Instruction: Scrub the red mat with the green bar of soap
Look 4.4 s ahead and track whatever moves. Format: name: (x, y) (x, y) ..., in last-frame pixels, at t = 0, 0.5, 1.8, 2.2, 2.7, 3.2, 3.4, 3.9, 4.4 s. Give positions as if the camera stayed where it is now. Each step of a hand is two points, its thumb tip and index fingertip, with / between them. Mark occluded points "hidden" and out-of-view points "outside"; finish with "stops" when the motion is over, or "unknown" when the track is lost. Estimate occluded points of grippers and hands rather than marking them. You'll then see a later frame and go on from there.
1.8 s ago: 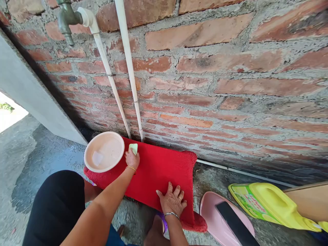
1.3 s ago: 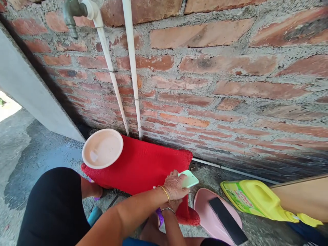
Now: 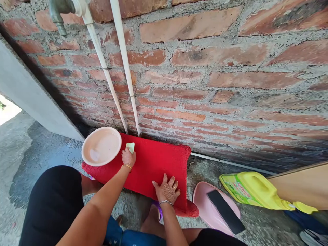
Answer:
green bar of soap: (130, 148) (176, 172) (131, 147) (166, 176) (125, 161) (152, 184) (124, 167) (155, 196) (128, 170)
left hand: (135, 152)/(130, 148) (174, 181)/(173, 168) (135, 151)/(130, 147) (165, 187)/(164, 174) (129, 165)/(123, 160) (149, 194)/(148, 181) (127, 172)/(122, 166) (152, 205)/(154, 189) (132, 177)/(127, 169)

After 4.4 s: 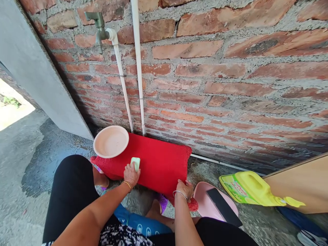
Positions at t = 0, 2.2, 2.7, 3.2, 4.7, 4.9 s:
green bar of soap: (135, 164) (156, 161) (148, 160) (168, 177) (152, 158) (153, 169)
left hand: (138, 169)/(133, 163) (160, 168)/(155, 160) (150, 167)/(147, 160) (167, 185)/(164, 172) (155, 165)/(151, 157) (158, 179)/(155, 168)
right hand: (178, 180)/(184, 180) (187, 179)/(183, 180) (188, 181)/(183, 181) unknown

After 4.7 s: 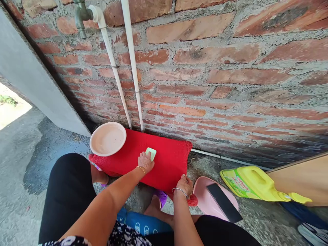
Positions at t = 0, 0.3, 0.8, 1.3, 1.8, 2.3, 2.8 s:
green bar of soap: (150, 154) (151, 166) (132, 163) (122, 161) (141, 181) (135, 181) (139, 174)
left hand: (153, 162)/(149, 154) (156, 177)/(154, 165) (133, 173)/(130, 163) (126, 167)/(123, 159) (135, 187)/(142, 176) (128, 187)/(135, 178) (121, 165)/(123, 158)

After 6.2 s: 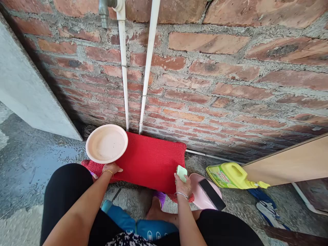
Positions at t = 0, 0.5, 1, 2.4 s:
green bar of soap: (182, 174) (154, 165) (173, 170) (178, 167)
right hand: (176, 173)/(183, 175) (152, 170)/(156, 164) (168, 172)/(175, 170) (170, 167)/(177, 167)

